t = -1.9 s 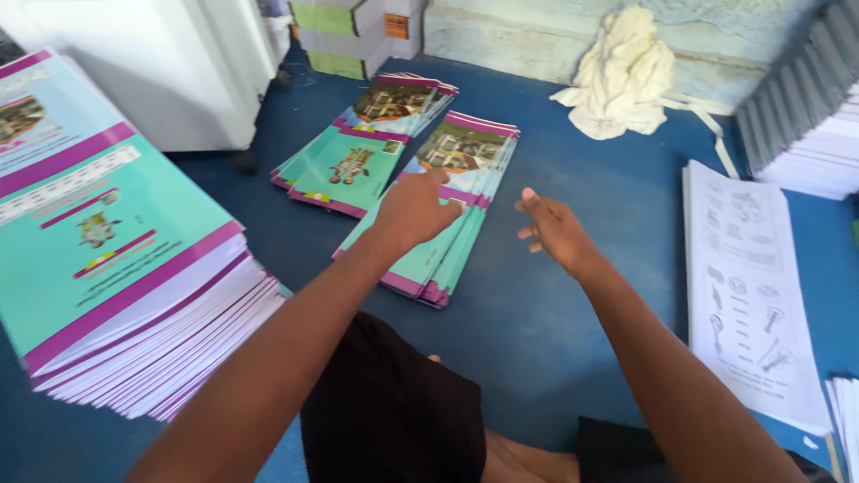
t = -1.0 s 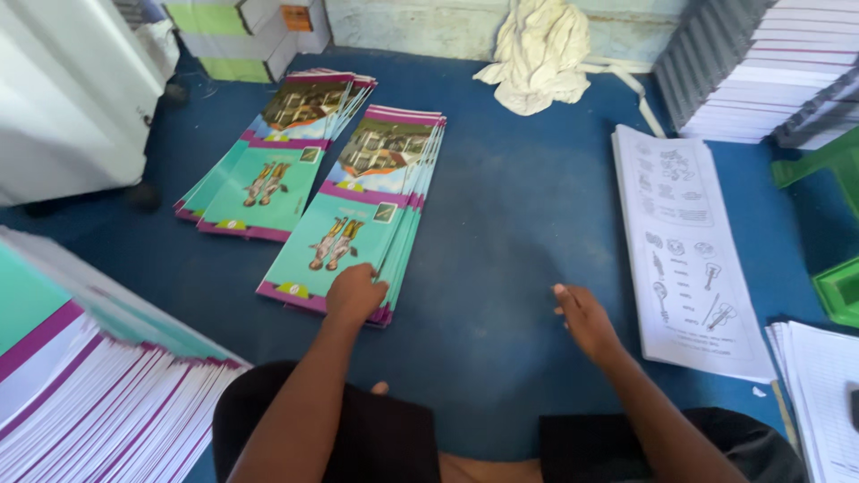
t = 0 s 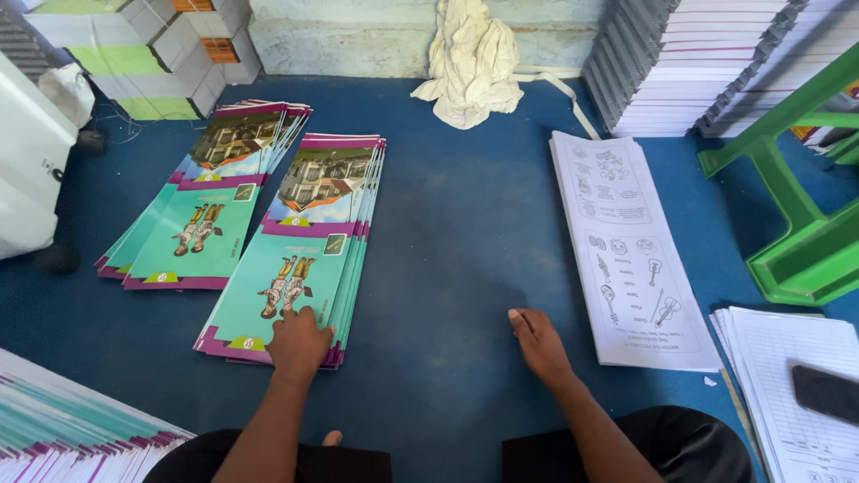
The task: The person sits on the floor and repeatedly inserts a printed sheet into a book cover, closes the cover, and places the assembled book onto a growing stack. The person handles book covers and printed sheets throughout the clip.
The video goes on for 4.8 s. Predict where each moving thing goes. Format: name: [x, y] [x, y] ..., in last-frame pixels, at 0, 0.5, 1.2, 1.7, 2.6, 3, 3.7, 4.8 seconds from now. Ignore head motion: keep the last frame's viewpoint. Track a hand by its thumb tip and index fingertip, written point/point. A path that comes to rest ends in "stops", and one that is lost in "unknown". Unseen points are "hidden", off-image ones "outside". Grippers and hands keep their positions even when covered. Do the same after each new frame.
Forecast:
teal and purple book cover: [303, 233] [300, 235] [393, 219] [449, 253] [475, 249] [478, 250] [481, 248] [484, 243]
left hand: [332, 331]/[310, 319] [326, 309]/[323, 309] [381, 283]/[380, 266] [406, 306]/[418, 302] [451, 338]/[438, 314] [444, 339]/[431, 313] [471, 380]/[439, 313] [487, 359]/[465, 348]
right hand: [513, 313]/[514, 315] [512, 316]/[514, 316] [515, 320]/[513, 315] [530, 313]/[515, 318] [544, 328]/[548, 313] [538, 331]/[544, 318] [543, 326]/[550, 309] [535, 313]/[528, 294]

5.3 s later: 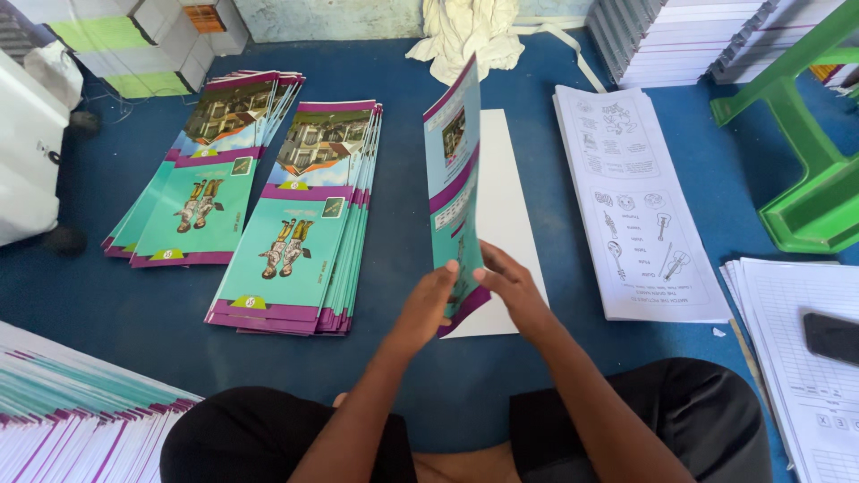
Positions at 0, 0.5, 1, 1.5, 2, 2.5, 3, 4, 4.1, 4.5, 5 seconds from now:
teal and purple book cover: [470, 212] [457, 217] [443, 218] [451, 215] [457, 215] [455, 214] [450, 210] [450, 215] [453, 214] [447, 219] [441, 217]
folded printed sheet: [629, 195] [629, 195] [629, 195] [629, 195] [629, 195] [629, 195] [624, 190] [598, 196] [594, 196] [551, 208] [508, 212]
left hand: [449, 267]/[457, 271] [414, 256]/[426, 261] [381, 274]/[382, 265] [371, 287]/[358, 269] [370, 294]/[351, 277] [367, 292]/[343, 253] [397, 306]/[404, 291] [514, 345]/[515, 314] [515, 348]/[515, 316] [502, 316]/[504, 300] [478, 293]/[494, 305]
right hand: [477, 270]/[471, 241] [439, 298]/[435, 279] [453, 323]/[464, 284] [470, 326]/[489, 280] [478, 322]/[494, 280] [583, 269]/[598, 239] [605, 267]/[614, 250] [591, 243]/[594, 239] [580, 244]/[582, 241] [526, 258]/[529, 259] [473, 275]/[487, 282]

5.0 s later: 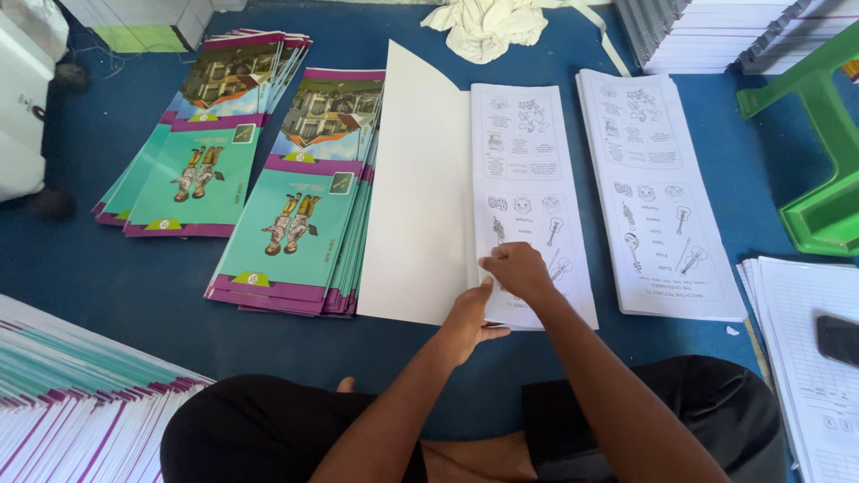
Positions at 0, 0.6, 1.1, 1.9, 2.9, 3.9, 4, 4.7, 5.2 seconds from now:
teal and purple book cover: [454, 199] [453, 202] [453, 202] [442, 204] [488, 189] [507, 193] [499, 197] [493, 206] [485, 208]
folded printed sheet: [526, 197] [524, 195] [526, 198] [519, 201] [538, 209] [512, 204] [506, 206] [500, 214] [491, 215]
left hand: [489, 281]/[503, 294] [485, 294]/[496, 292] [484, 295]/[492, 296] [390, 265]/[370, 250] [460, 264]/[476, 277] [459, 288]/[456, 272] [452, 285]/[439, 264] [448, 296]/[430, 260] [439, 283]/[422, 254]
right hand: [484, 262]/[498, 270] [570, 256]/[607, 244] [566, 263]/[562, 274] [557, 275]/[557, 260] [544, 282]/[543, 268] [547, 277]/[550, 257] [547, 275]/[547, 262] [535, 254]/[535, 238] [533, 254]/[529, 231]

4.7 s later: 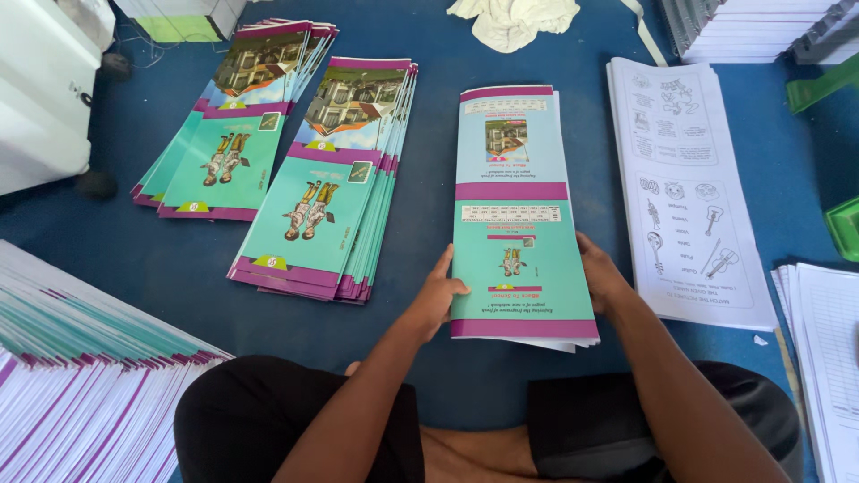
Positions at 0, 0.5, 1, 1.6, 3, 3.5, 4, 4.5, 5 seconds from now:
teal and purple book cover: [514, 199] [506, 200] [504, 200] [513, 199] [530, 135] [531, 165] [531, 163] [527, 164] [533, 152]
left hand: [464, 286]/[449, 250] [456, 273]/[441, 244] [453, 265]/[442, 235] [460, 279]/[449, 246] [467, 146]/[472, 123] [478, 156]/[481, 137] [477, 157]/[481, 139] [484, 162]/[485, 146] [472, 172]/[465, 137]
right hand: [555, 249]/[556, 232] [553, 249]/[550, 225] [567, 225]/[550, 240] [551, 215]/[553, 205] [629, 119]/[604, 101] [615, 137]/[599, 111] [638, 142]/[621, 123] [625, 150]/[628, 123] [578, 168]/[586, 144]

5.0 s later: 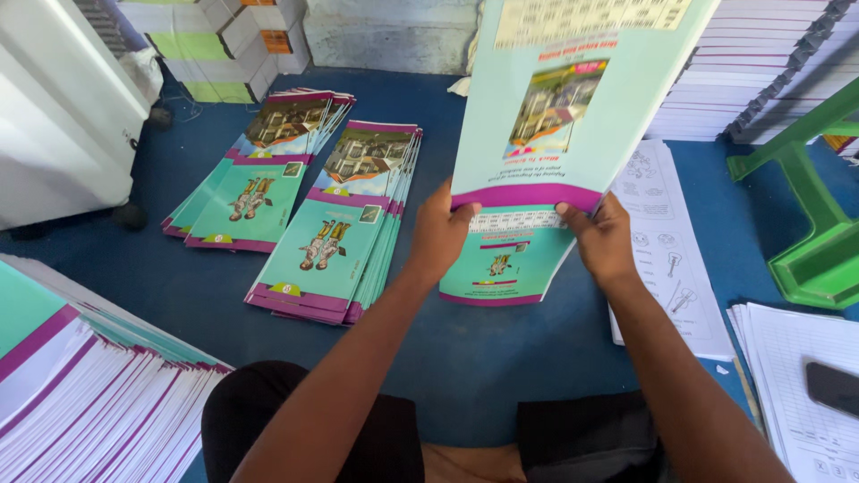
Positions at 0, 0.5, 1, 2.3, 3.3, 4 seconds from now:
teal and purple book cover: [526, 197] [518, 205] [516, 196] [489, 159] [145, 184] outside
left hand: [477, 207]/[471, 181] [473, 248]/[466, 221] [469, 240]/[462, 221] [447, 233]/[444, 216] [182, 233]/[188, 212] outside
right hand: [560, 206]/[567, 189] [542, 234]/[548, 216] [538, 235]/[543, 222] [530, 265]/[529, 250] [331, 240]/[317, 216] outside

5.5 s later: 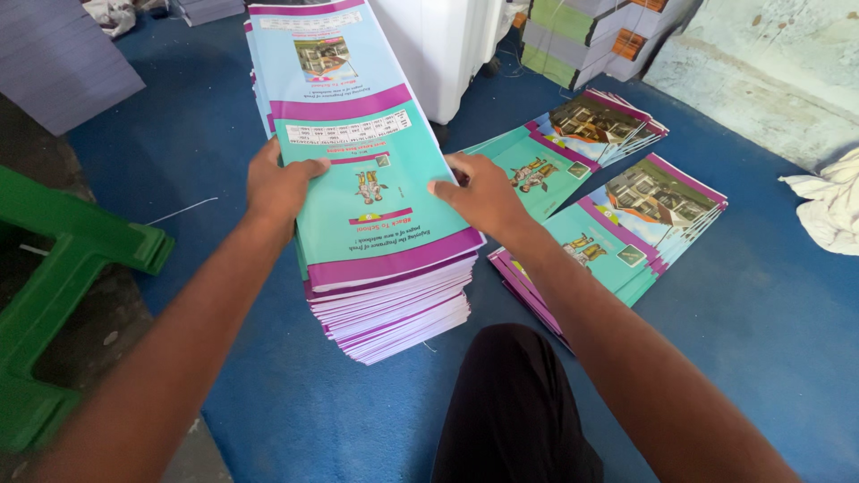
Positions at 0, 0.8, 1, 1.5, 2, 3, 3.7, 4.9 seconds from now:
teal and purple book cover: [345, 118] [341, 123] [346, 124] [356, 123] [387, 155] stops
teal and purple book cover: [620, 236] [620, 236] [620, 236] [620, 236] [620, 236] [620, 236] [620, 236] [713, 272]
left hand: [325, 162]/[312, 137] [314, 170]/[290, 151] [320, 174]/[290, 151] [359, 167]/[337, 109] [626, 203]/[636, 166] [705, 372]/[709, 347] [652, 352]/[624, 300] [753, 344]/[756, 326]
right hand: [432, 188]/[434, 169] [427, 190]/[427, 187] [434, 190]/[431, 182] [505, 168]/[505, 181] [694, 207]/[661, 219] outside/[836, 431] outside outside

